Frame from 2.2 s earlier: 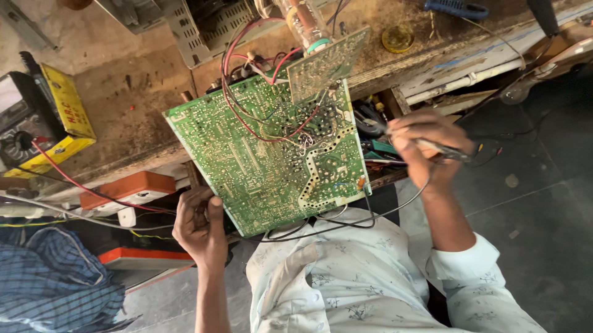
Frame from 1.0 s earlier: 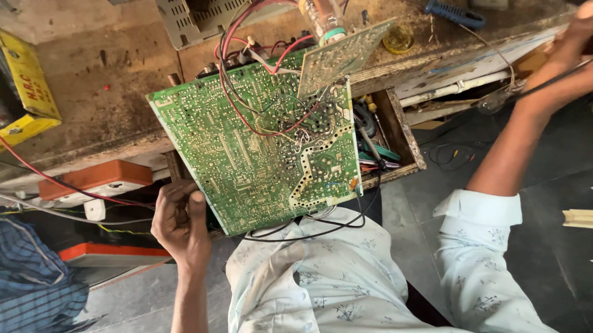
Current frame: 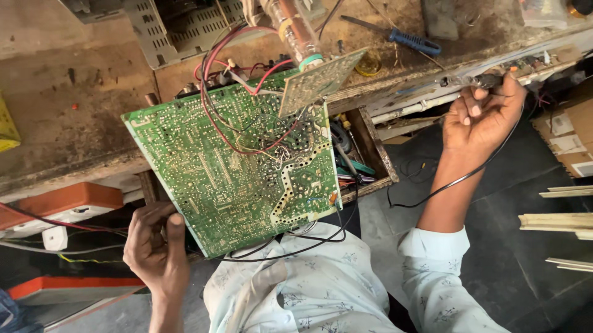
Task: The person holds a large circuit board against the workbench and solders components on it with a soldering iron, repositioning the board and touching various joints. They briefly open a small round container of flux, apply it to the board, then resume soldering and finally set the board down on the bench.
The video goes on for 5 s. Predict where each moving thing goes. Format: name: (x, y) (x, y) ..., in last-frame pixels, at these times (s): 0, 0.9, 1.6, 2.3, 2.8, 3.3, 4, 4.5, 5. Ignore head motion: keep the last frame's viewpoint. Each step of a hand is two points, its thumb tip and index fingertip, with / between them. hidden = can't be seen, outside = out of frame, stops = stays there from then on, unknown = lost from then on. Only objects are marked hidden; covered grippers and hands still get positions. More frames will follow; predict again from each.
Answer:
black-handled soldering iron: (471, 80) (447, 73) (431, 73) (388, 133) (380, 143) (375, 150) (370, 157) stops
right hand: (517, 77)/(495, 86) (490, 68)/(479, 82) (469, 63)/(466, 80) (434, 129)/(420, 134) (421, 141)/(416, 147) (412, 153)/(405, 154) (406, 164)/(395, 160) stops

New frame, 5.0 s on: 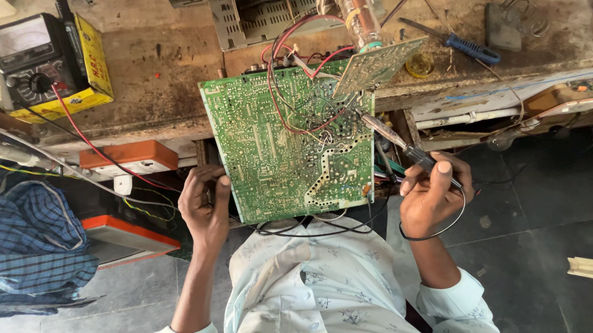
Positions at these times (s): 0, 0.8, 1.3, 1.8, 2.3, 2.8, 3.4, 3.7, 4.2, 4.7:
black-handled soldering iron: (410, 151) (412, 150) (412, 150) (417, 149) (417, 148) (427, 159) (415, 163) stops
right hand: (445, 164)/(435, 159) (448, 163)/(437, 159) (448, 164)/(438, 159) (454, 162)/(441, 157) (457, 158)/(442, 154) (469, 165)/(450, 170) (451, 170)/(443, 167) (446, 177)/(439, 174) (449, 166)/(441, 165) (449, 171)/(438, 170)

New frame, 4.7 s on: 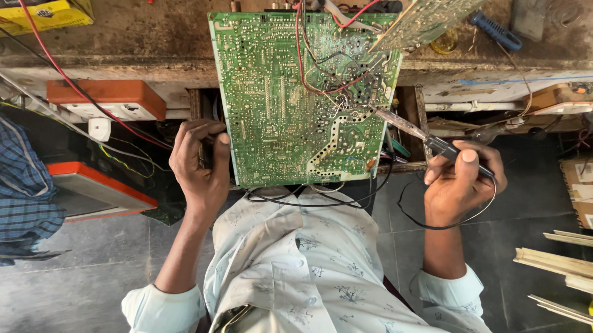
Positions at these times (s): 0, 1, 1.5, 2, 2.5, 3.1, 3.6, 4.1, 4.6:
right hand: (470, 151)/(456, 150) (466, 157)/(457, 150) (466, 164)/(459, 155) (472, 148)/(458, 150) (475, 146)/(458, 148) (477, 146)/(460, 148) (482, 146)/(464, 148) (479, 145)/(461, 147) (469, 156)/(462, 153)

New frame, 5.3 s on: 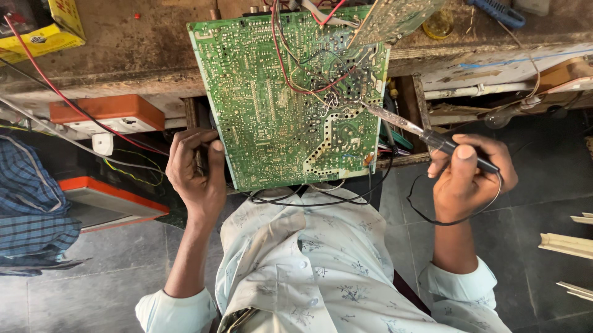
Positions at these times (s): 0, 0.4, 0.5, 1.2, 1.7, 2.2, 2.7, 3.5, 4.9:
black-handled soldering iron: (426, 135) (421, 143) (419, 143) (431, 135) (433, 123) (432, 123) (435, 126) (439, 116) (442, 110)
right hand: (465, 149)/(457, 144) (450, 158)/(452, 151) (448, 159)/(452, 152) (466, 147)/(460, 142) (473, 126)/(460, 131) (475, 126)/(466, 131) (454, 138)/(466, 134) (480, 119)/(477, 121) (486, 103)/(480, 111)

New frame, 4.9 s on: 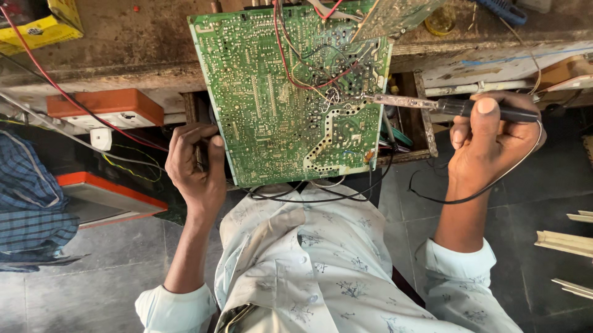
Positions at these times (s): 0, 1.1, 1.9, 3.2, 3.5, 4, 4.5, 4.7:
black-handled soldering iron: (445, 106) (447, 107) (448, 105) (455, 103) (449, 103) (456, 102) (477, 100) (465, 91)
left hand: (217, 135)/(211, 131) (218, 135)/(213, 130) (221, 134)/(215, 130) (222, 133)/(215, 130) (222, 133)/(215, 130) (221, 135)/(214, 131) (211, 141)/(203, 136) (222, 150)/(209, 142)
right hand: (489, 99)/(482, 107) (489, 99)/(484, 106) (489, 97)/(483, 106) (498, 95)/(487, 105) (490, 92)/(482, 103) (502, 93)/(492, 102) (534, 94)/(507, 116) (518, 91)/(493, 100)

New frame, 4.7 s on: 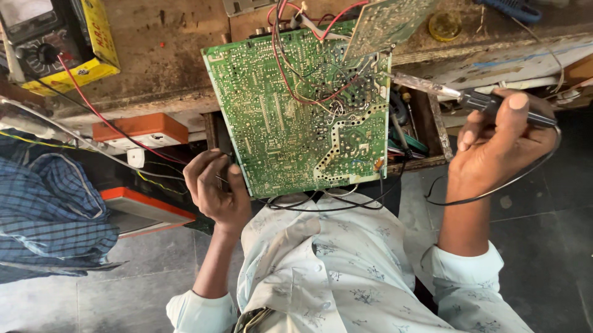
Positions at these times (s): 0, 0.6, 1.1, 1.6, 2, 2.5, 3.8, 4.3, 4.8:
black-handled soldering iron: (465, 97) (435, 83) (430, 76) (427, 79) (422, 87) (421, 88) (387, 117) (373, 123) (392, 110)
left hand: (234, 164)/(222, 158) (253, 174)/(241, 163) (251, 175)/(240, 165) (289, 177)/(285, 161) (335, 163)/(329, 129) stops
right hand: (518, 95)/(496, 104) (482, 79)/(464, 90) (481, 67)/(459, 93) (478, 70)/(452, 94) (468, 81)/(449, 101) (472, 85)/(445, 103) (402, 130)/(409, 120) (382, 139)/(395, 131) (419, 116)/(414, 114)

